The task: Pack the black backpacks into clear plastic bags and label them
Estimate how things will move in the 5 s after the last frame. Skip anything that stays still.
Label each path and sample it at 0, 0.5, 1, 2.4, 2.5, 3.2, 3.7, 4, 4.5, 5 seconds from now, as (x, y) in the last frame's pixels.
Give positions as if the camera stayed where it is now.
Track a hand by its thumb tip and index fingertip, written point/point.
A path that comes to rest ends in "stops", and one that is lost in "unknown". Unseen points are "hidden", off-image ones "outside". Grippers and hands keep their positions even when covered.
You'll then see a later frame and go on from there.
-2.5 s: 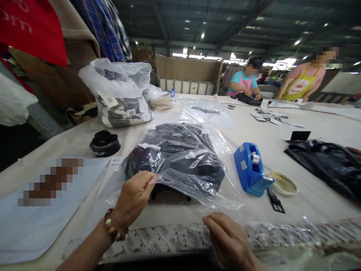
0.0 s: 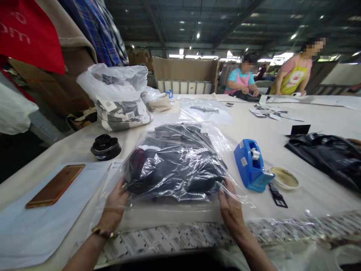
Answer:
right hand: (220, 186)/(224, 172) (232, 196)/(240, 184) (242, 236)/(240, 227) (213, 204)/(212, 206) (216, 201)/(213, 204) (218, 190)/(222, 198) (217, 187)/(222, 195) (217, 187)/(222, 195) (216, 188)/(221, 195) (237, 190)/(236, 190)

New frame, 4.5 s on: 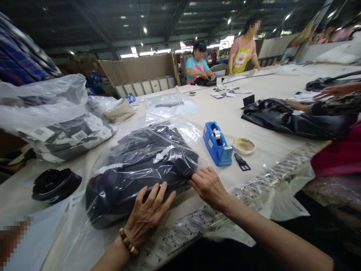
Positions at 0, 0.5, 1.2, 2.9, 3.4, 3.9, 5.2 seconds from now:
right hand: (188, 180)/(194, 184) (205, 174)/(205, 175) (215, 180)/(213, 182) (223, 139)/(227, 146) (227, 143)/(229, 150) (231, 158)/(232, 164) (186, 184)/(187, 189)

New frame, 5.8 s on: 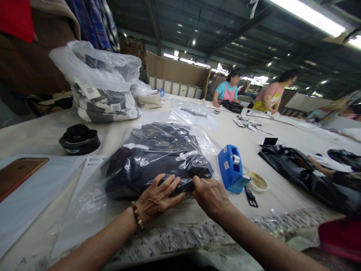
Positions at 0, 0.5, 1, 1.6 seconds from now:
left hand: (175, 195)/(185, 194) (175, 194)/(185, 193) (174, 193)/(185, 192) (136, 216)/(144, 202)
right hand: (197, 187)/(196, 187) (197, 188)/(198, 183) (203, 181)/(201, 185) (191, 195)/(188, 190)

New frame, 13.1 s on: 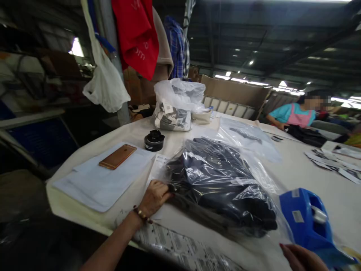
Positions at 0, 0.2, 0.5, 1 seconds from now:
clear plastic bag with black backpack: (220, 184) (218, 184) (211, 184) (206, 183)

